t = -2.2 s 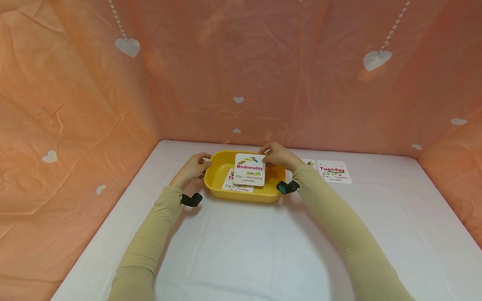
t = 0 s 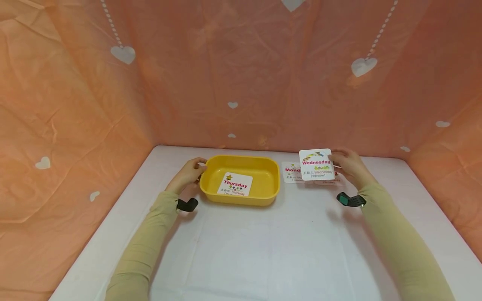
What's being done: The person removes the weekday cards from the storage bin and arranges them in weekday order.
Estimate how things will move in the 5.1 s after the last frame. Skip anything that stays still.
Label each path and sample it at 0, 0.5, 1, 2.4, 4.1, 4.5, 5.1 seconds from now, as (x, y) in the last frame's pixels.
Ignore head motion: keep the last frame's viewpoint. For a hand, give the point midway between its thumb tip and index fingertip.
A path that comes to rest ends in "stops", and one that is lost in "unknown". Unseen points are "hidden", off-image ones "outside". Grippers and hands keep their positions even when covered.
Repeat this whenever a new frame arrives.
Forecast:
Wednesday card: (316, 165) (336, 174) (351, 177) (358, 176) (356, 176) (357, 176) hidden
right hand: (327, 153) (346, 162) (362, 169) (367, 171) (366, 172) (368, 165) (329, 153)

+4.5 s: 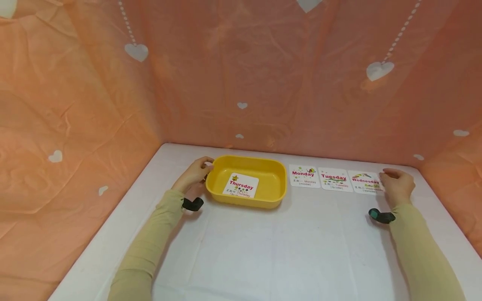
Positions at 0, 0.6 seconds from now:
right hand: (378, 171) (338, 158)

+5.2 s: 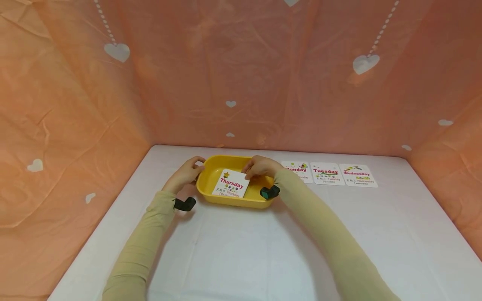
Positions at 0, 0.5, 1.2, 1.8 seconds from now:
Thursday card: (231, 184) (232, 181) (234, 177) (240, 173)
right hand: (240, 177) (242, 171) (244, 168) (252, 166)

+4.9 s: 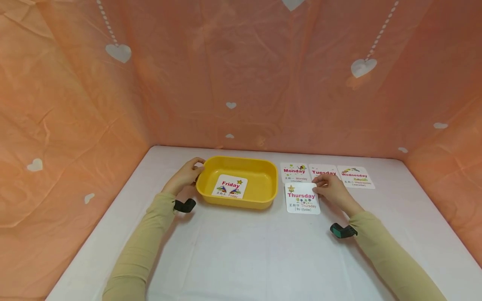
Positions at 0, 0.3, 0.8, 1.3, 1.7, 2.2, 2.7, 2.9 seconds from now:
right hand: (310, 187) (310, 188) (309, 189) (308, 188) (309, 189) (309, 189) (290, 166) (272, 162)

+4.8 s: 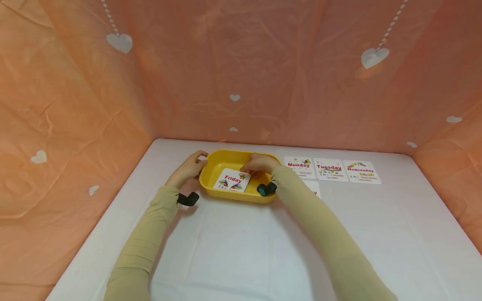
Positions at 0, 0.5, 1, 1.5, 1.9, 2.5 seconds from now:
Friday card: (232, 181) (233, 179) (236, 175) (241, 171) (246, 166) hidden
right hand: (241, 173) (243, 174) (247, 168) (252, 163) (256, 159) unknown

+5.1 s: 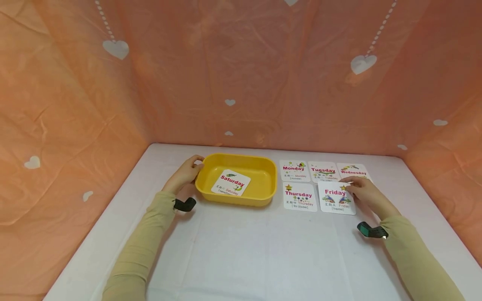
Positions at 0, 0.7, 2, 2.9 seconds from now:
right hand: (339, 186) (336, 189) (335, 190) (311, 171)

